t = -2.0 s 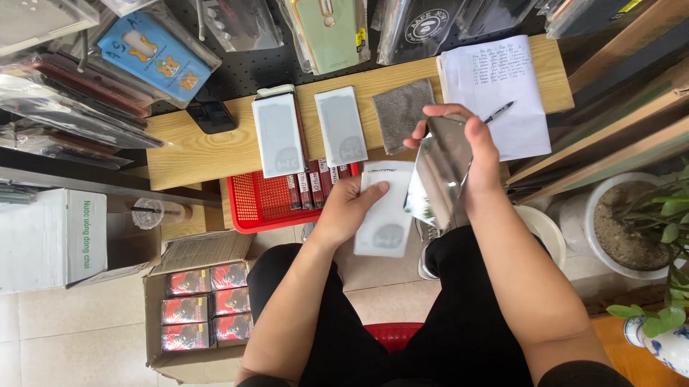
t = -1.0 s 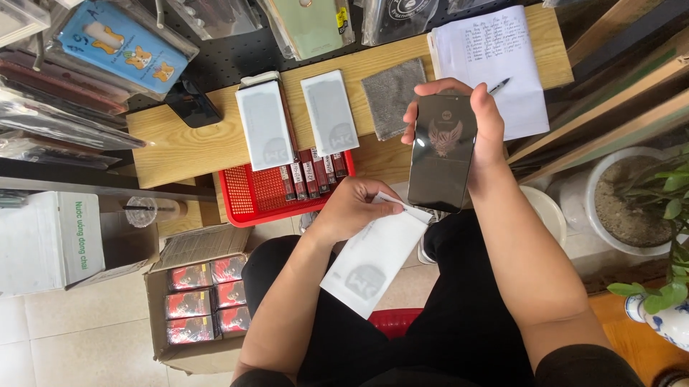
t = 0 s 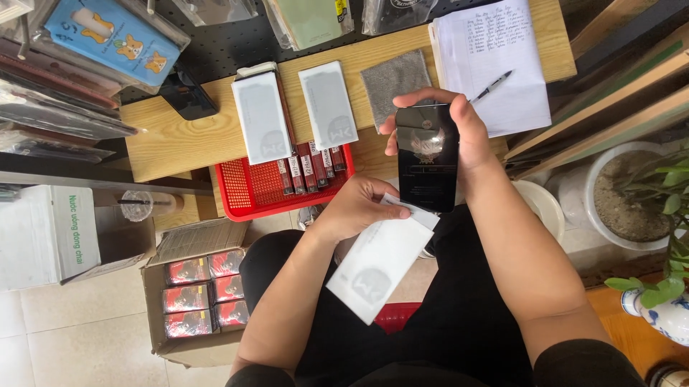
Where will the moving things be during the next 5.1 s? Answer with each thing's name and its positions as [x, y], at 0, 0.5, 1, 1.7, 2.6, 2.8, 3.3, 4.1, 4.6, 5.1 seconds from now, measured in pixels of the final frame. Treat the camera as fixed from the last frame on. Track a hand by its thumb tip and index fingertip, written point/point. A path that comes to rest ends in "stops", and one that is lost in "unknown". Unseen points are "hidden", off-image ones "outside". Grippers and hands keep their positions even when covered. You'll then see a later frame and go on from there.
black glass screen protector: [427, 157] [418, 144] [394, 155] [359, 150] hidden hidden hidden hidden hidden hidden
white paper sleeve: [381, 259] [377, 261] [380, 243] [357, 203] [356, 187] [357, 183] [360, 177] [341, 168] [337, 156] [369, 170]
left hand: [408, 217]/[404, 210] [412, 205]/[408, 195] [395, 189]/[391, 178] [363, 159]/[358, 153] [336, 144]/[338, 145] [340, 142]/[340, 138] [371, 160]/[364, 153] [336, 141]/[332, 144] [314, 137]/[319, 149] [363, 153]/[352, 168]
right hand: [463, 99]/[397, 105] [461, 83]/[403, 84] [422, 106]/[373, 105] [362, 179]/[351, 136] [363, 167]/[360, 145] [363, 164]/[359, 137] [363, 147]/[365, 136] [345, 204]/[339, 185] [329, 198]/[322, 187] [381, 117]/[379, 141]

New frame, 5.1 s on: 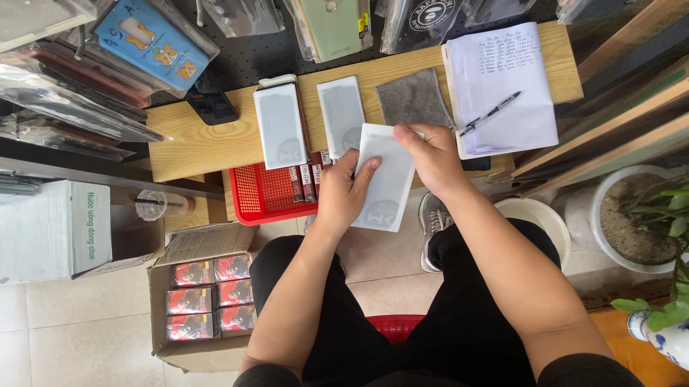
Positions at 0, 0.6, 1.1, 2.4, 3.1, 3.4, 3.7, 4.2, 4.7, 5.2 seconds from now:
white paper sleeve: [382, 178] [365, 192] [306, 160] [278, 118] [278, 116] [281, 128] stops
white paper sleeve: [341, 115] [341, 115] [341, 115] [341, 115] [341, 115] [341, 115] [341, 115] [356, 129] [374, 115] [312, 197]
left hand: [377, 162]/[366, 176] [348, 148]/[354, 165] [270, 123]/[280, 125] [307, 139]/[278, 119] [307, 131]/[272, 104] [373, 165]/[373, 160] [378, 152]/[385, 165] [352, 154]/[354, 164] [354, 141]/[352, 144] [324, 139]/[367, 126]
right hand: [396, 128]/[393, 151] [390, 133]/[385, 151] [345, 193]/[347, 207] [354, 190]/[352, 194] [357, 193]/[360, 193] [386, 167]/[391, 174] [402, 176]/[404, 165] [393, 166]/[402, 147] [373, 148]/[373, 168] [354, 197]/[361, 216]

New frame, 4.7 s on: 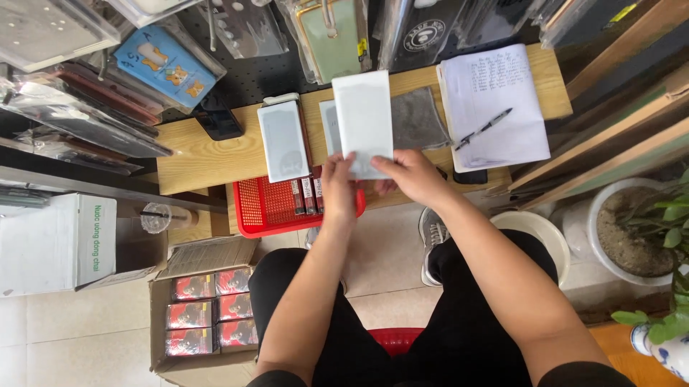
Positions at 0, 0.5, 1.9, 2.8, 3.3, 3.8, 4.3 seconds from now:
white paper sleeve: [364, 125] [338, 175] [349, 172] [376, 196] [387, 205] [395, 213] [402, 223]
black glass screen protector: hidden hidden [345, 118] [392, 143] [408, 154] [422, 148] [474, 125]
left hand: [353, 153]/[352, 156] [323, 150]/[365, 138] [325, 140]/[382, 153] [383, 177]/[397, 171] [391, 182]/[410, 176] [396, 186]/[425, 185] [399, 196]/[437, 199]
right hand: [371, 159]/[371, 179] [353, 206]/[360, 225] [345, 204]/[358, 216] [416, 134]/[408, 131] [408, 144]/[414, 129] [445, 125]/[408, 104] [539, 77]/[497, 73]

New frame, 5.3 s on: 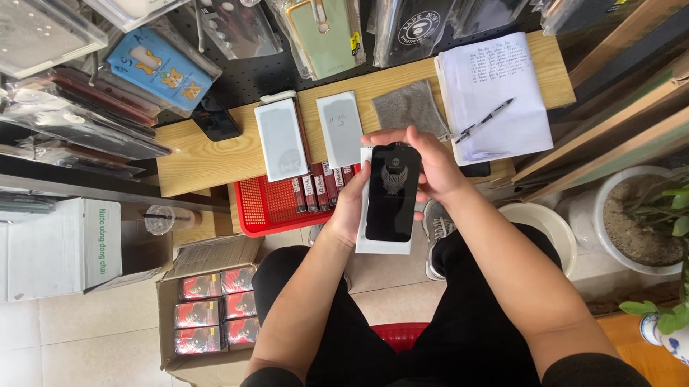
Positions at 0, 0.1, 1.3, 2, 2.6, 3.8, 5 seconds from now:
white paper sleeve: [380, 204] [380, 202] [342, 181] [315, 173] [352, 184] [319, 173] [371, 196]
black glass screen protector: [392, 192] [392, 192] [349, 175] [322, 164] [356, 178] [326, 166] [374, 191]
left hand: [370, 158]/[418, 171] [369, 155]/[416, 167] [321, 146]/[358, 138] [289, 139]/[336, 133] [329, 145]/[364, 141] [292, 140]/[341, 133] [353, 155]/[388, 155]
right hand: [410, 123]/[371, 132] [416, 119]/[378, 122] [357, 210]/[333, 176] [344, 253]/[315, 218] [365, 186]/[347, 146] [341, 259]/[313, 226] [383, 189]/[357, 151]

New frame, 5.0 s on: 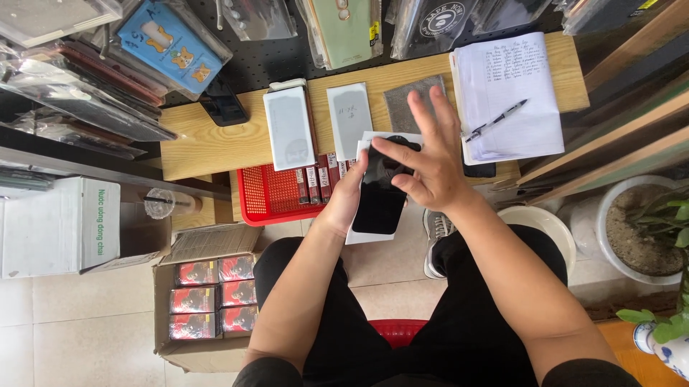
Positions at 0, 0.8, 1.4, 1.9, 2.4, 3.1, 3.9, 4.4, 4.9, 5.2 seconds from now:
white paper sleeve: [380, 191] [368, 187] [376, 190] [366, 183] [360, 174] [333, 164] [306, 155] [317, 158] stops
black glass screen protector: [384, 186] [371, 180] [379, 182] [368, 176] [363, 172] [335, 159] [305, 149] [318, 149] [311, 149] [312, 149]
left hand: [365, 148]/[400, 150] [339, 136]/[390, 138] [358, 149]/[395, 144] [336, 142]/[390, 146] [331, 134]/[382, 139] [297, 132]/[349, 118] [262, 130]/[294, 104] [273, 130]/[310, 109] [261, 130]/[302, 107] [263, 131]/[304, 109]
right hand: [395, 185]/[371, 144] [371, 210]/[345, 171] [388, 180]/[373, 134] [395, 170]/[387, 120] [389, 171]/[381, 122] [377, 189]/[357, 150] [378, 212]/[348, 182] [355, 234]/[333, 197] [374, 207]/[357, 164] [373, 212]/[358, 169]

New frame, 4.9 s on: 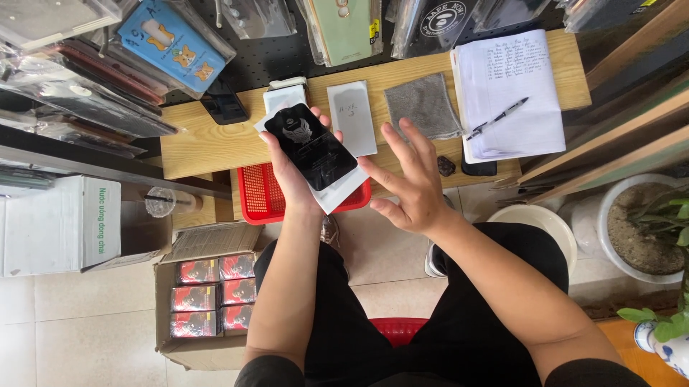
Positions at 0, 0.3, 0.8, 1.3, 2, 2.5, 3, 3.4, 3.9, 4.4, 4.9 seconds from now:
white paper sleeve: [311, 157] [312, 157] [324, 157] [332, 160] [364, 187] [366, 177] [360, 177] [353, 179] [352, 184] [353, 188] [367, 182]
black glass screen protector: [311, 147] [312, 148] [324, 149] [341, 153] [383, 185] [381, 179] [367, 175] [354, 179] [352, 184] [354, 190] [371, 182]
left hand: [261, 128]/[302, 105] [263, 129]/[304, 108] [277, 130]/[320, 113] [310, 126]/[333, 116] [375, 170]/[378, 125] [381, 169]/[388, 131] [336, 135]/[393, 141] [311, 140]/[386, 148] [315, 147]/[380, 158] [320, 153]/[380, 166] [342, 141]/[396, 150]
right hand: [374, 206]/[357, 163] [373, 211]/[358, 168] [368, 225]/[349, 188] [366, 239]/[343, 206] [396, 200]/[369, 168] [409, 151]/[401, 133] [408, 134]/[417, 161] [411, 132]/[417, 150] [405, 135]/[409, 153] [402, 136]/[407, 153] [410, 134]/[410, 151]

